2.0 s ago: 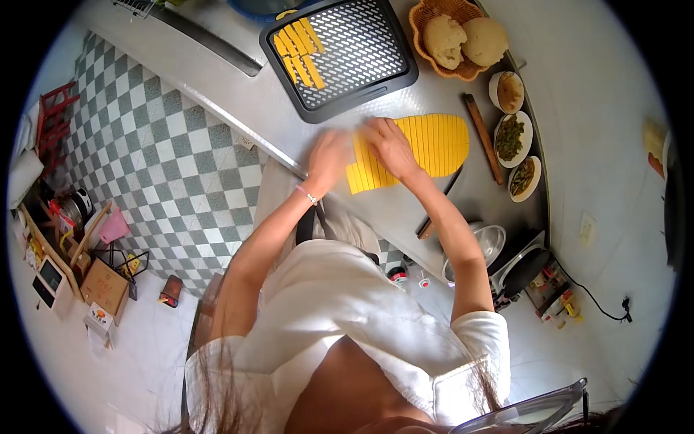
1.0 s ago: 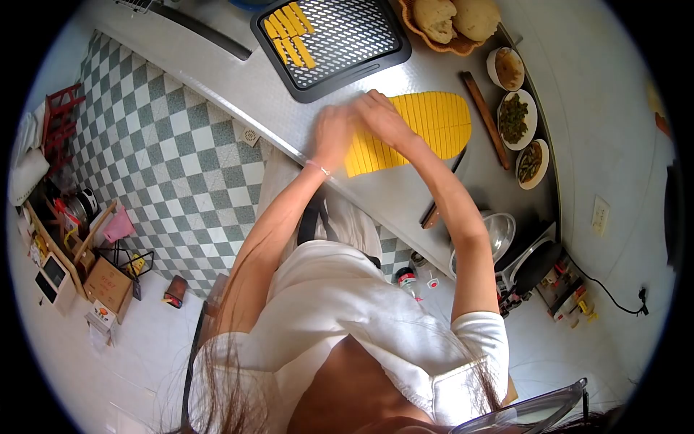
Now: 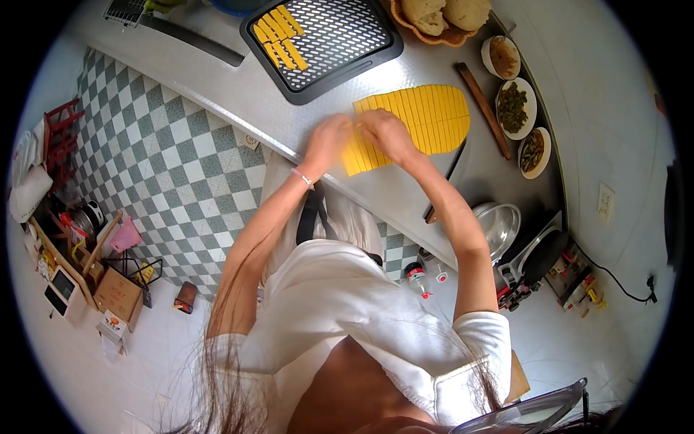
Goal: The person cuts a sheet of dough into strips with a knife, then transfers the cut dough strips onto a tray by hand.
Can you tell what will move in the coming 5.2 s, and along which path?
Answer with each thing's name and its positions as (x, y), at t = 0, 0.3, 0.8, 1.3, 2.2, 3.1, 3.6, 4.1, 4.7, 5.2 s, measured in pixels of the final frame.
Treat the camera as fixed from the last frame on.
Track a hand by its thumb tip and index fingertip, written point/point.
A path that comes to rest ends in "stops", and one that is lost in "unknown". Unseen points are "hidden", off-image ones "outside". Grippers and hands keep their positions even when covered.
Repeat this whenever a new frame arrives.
yellow dough strip: (352, 127) (356, 131) (356, 139) (367, 153) (325, 55) (305, 14) stops
left hand: (347, 131)/(348, 123) (355, 136)/(356, 127) (353, 145)/(353, 140) (360, 154)/(361, 148) (322, 30)/(325, 28) outside (293, 1)/outside stops
right hand: (363, 129)/(361, 122) (366, 137)/(363, 128) (368, 144)/(358, 121) (362, 153)/(357, 141) (329, 39)/(321, 47) (303, 11)/(307, 13) (301, 12)/(306, 13) (300, 10)/(307, 13) (310, 14)/(317, 17) (311, 19)/(318, 17)

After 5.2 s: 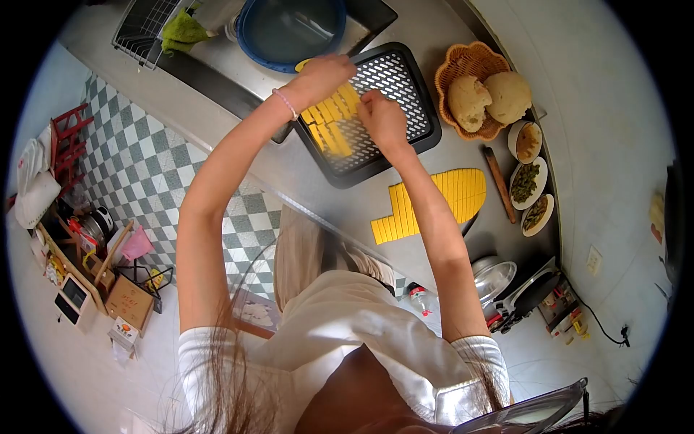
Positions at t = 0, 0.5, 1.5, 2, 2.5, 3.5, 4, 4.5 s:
yellow dough strip: hidden hidden hidden hidden (396, 202) hidden hidden (394, 217)
left hand: (342, 78)/(347, 76) (348, 74)/(349, 70) (345, 89)/(353, 82) (346, 91)/(359, 84) (340, 113)/(353, 106) (390, 198)/(392, 191) stops
right hand: (360, 106)/(365, 103) (364, 105)/(369, 103) (366, 115)/(375, 107) (364, 118)/(373, 109) (429, 185)/(430, 180) (406, 198)/(404, 194) stops

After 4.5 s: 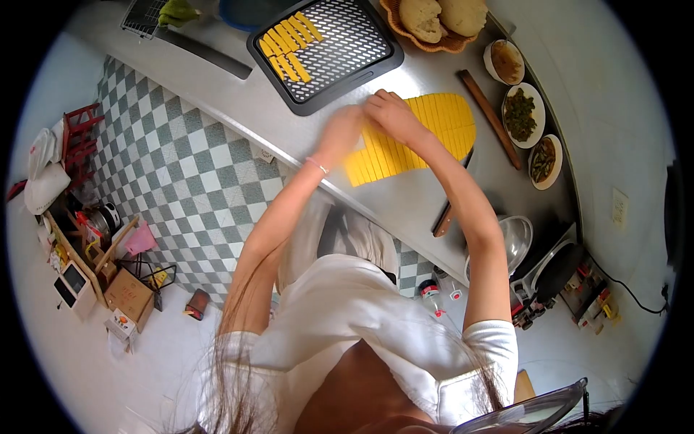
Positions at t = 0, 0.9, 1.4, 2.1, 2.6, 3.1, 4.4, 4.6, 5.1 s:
yellow dough strip: (359, 136) (372, 145) (363, 137) (353, 106) (317, 15) (315, 19) stops
left hand: (359, 122)/(359, 116) (373, 153)/(373, 148) (362, 134)/(365, 126) (341, 95)/(343, 89) (311, 3)/(313, 2) (309, 7)/(310, 4) (353, 116)/(355, 104) (376, 134)/(379, 118) (380, 131)/(383, 124)
right hand: (371, 118)/(369, 116) (390, 154)/(388, 133) (388, 140)/(386, 124) (361, 117)/(357, 109) (324, 22)/(331, 23) (324, 24)/(327, 24) (419, 129)/(419, 120) (403, 146)/(406, 135) (404, 152)/(407, 141)

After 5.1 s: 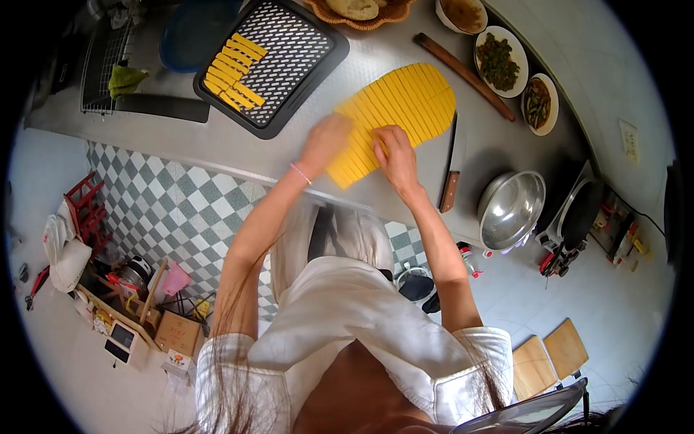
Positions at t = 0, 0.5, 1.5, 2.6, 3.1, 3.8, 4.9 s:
yellow dough strip: (343, 135) (339, 131) (278, 67) (254, 36) stops
yellow dough strip: hidden hidden hidden hidden hidden (344, 120) (340, 136)
left hand: (348, 129)/(349, 122) (335, 137)/(332, 125) (267, 61)/(264, 54) (237, 28)/(236, 27) (237, 27)/(234, 25) (334, 120)/(329, 106) (322, 132)/(322, 125)
right hand: (378, 144)/(377, 133) (353, 140)/(346, 125) (292, 76)/(293, 71) (263, 40)/(268, 40) (270, 43)/(273, 38) (364, 124)/(361, 117) (351, 143)/(350, 136)

